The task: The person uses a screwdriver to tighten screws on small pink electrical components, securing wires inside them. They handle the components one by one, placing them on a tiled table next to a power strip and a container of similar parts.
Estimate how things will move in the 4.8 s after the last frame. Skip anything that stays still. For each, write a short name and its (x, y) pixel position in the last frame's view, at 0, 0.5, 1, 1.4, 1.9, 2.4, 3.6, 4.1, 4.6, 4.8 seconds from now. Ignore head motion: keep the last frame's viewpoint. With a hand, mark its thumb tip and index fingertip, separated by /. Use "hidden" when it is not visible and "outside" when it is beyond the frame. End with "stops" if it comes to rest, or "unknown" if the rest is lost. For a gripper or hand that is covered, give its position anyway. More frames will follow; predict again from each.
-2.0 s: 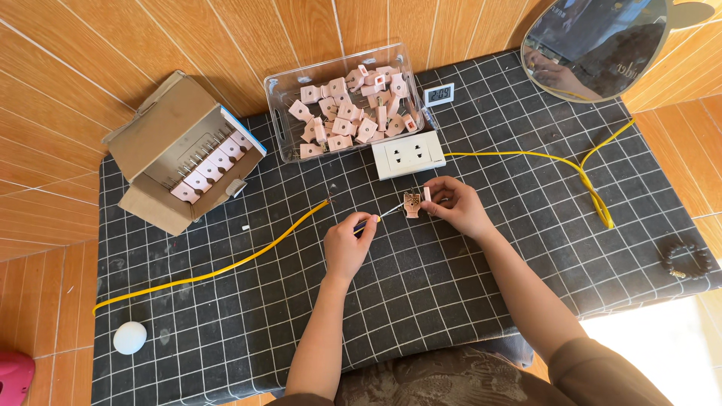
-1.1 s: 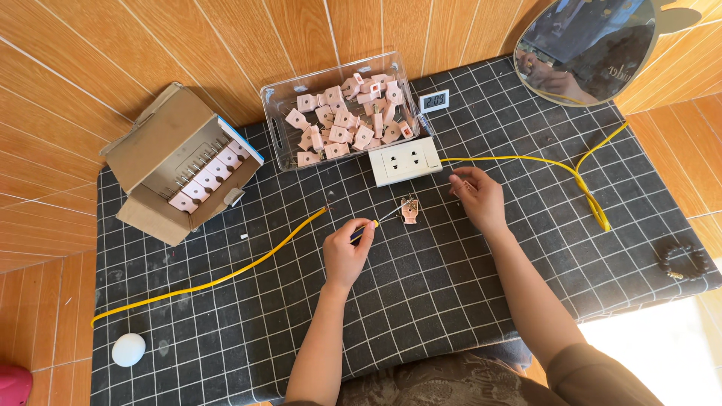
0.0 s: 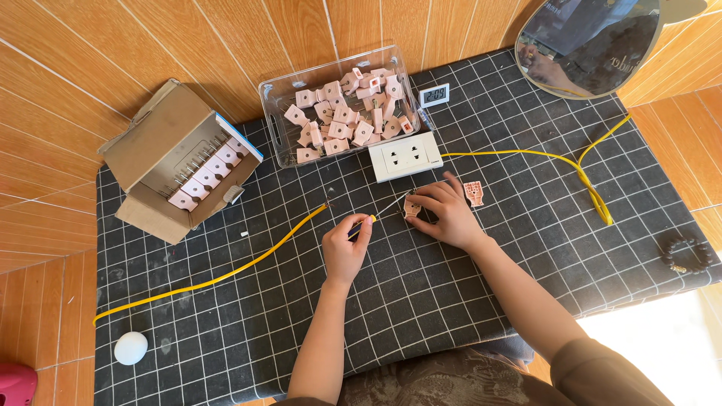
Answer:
pink plug base half: (412, 208) (421, 211) (457, 173) (448, 182) (445, 191) (472, 168) stops
small metal plug prong: (406, 204) (406, 204) (406, 204) (406, 204) (406, 204) (406, 204) hidden (422, 202) (415, 208) (411, 209)
right hand: (407, 219)/(410, 200) (418, 210)/(419, 203) (468, 162)/(459, 169) (457, 171)/(446, 174) (457, 171)/(441, 176) (463, 172)/(473, 161) (421, 202)/(418, 201) (424, 198)/(426, 192) (418, 209)/(416, 203) (416, 210)/(412, 205)

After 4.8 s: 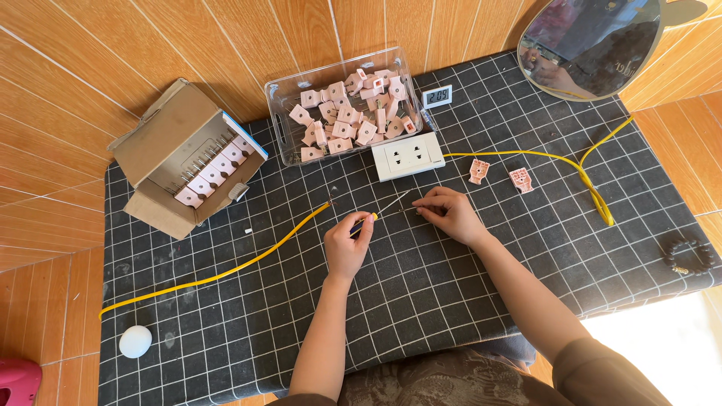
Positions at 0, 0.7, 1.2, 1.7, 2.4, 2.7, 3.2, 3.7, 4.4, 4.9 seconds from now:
small metal plug prong: (414, 206) (425, 197) (424, 191) (436, 194) (430, 199) stops
left hand: (370, 214)/(371, 215) (371, 215)/(372, 215) (373, 216)/(374, 216) (380, 221)/(378, 216) (385, 222)/(383, 216) (385, 222)/(383, 217) (373, 215)/(378, 213) (372, 213)/(380, 216) (378, 214)/(380, 207) (372, 211)/(376, 209)
right hand: (419, 209)/(414, 204) (432, 187)/(423, 183) (435, 185)/(430, 174) (444, 183)/(440, 180) (435, 192)/(434, 188) (432, 193)/(432, 189) (430, 197)/(430, 194) stops

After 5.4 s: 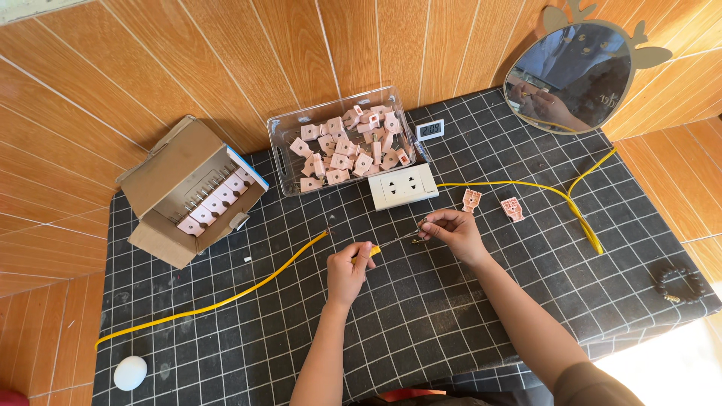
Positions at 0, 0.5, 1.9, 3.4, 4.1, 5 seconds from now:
small metal plug prong: (421, 227) (432, 216) hidden hidden hidden hidden
small metal plug prong: (419, 240) (419, 240) (419, 241) (422, 225) stops
right hand: (423, 226)/(423, 222) (430, 220)/(431, 214) (419, 247)/(422, 241) (428, 224)/(422, 217) (429, 226)/(423, 221) (424, 228)/(419, 224)

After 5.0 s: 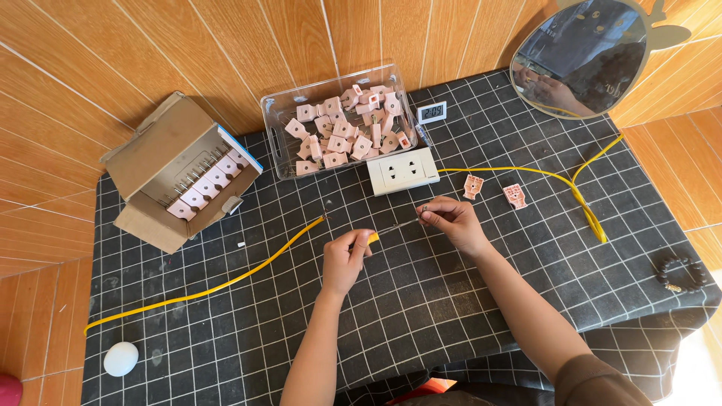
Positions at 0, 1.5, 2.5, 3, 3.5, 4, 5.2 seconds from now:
small metal plug prong: (422, 214) (420, 214) (423, 214) (421, 216) (416, 228) (412, 231) (410, 232)
yellow cable with stripped end: (214, 288) (214, 288) (214, 288) (215, 289) (244, 286) stops
left hand: (364, 233)/(373, 234) (364, 231)/(374, 237) (339, 226)/(340, 222) (316, 227)/(319, 216) (387, 246)/(398, 236) (385, 244)/(397, 234) (382, 241)/(385, 237)
right hand: (422, 214)/(417, 209) (421, 213)/(416, 210) (426, 209)/(423, 202) (424, 211)/(421, 205) (419, 221)/(416, 217) (414, 228)/(410, 225) (411, 223)/(409, 222)

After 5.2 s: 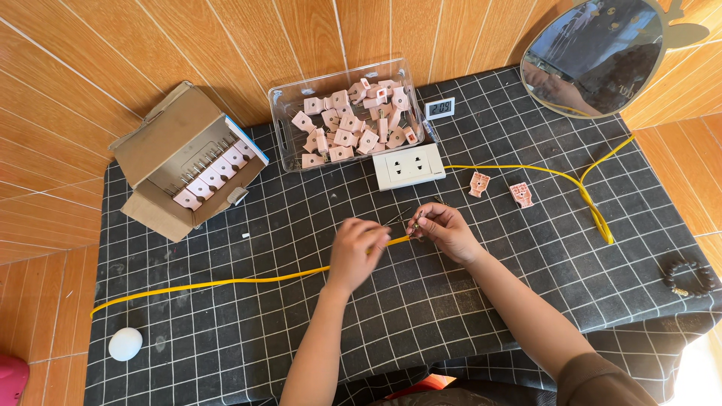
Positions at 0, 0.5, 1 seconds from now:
left hand: (386, 236)/(389, 232) (362, 228)/(367, 220) (369, 235)/(369, 229)

